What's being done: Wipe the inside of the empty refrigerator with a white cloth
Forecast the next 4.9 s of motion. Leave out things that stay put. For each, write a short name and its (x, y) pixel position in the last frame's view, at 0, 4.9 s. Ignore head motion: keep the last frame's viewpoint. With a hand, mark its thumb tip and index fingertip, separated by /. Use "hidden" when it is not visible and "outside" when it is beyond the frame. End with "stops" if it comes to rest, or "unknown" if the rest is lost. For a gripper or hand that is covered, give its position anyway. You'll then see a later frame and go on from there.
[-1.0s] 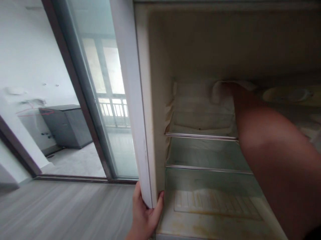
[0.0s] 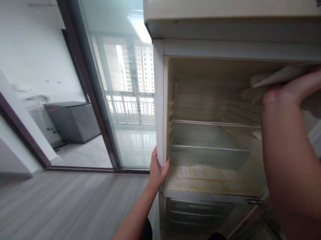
white cloth: (275, 79) (175, 87)
right hand: outside/(285, 76) (177, 80)/(171, 85)

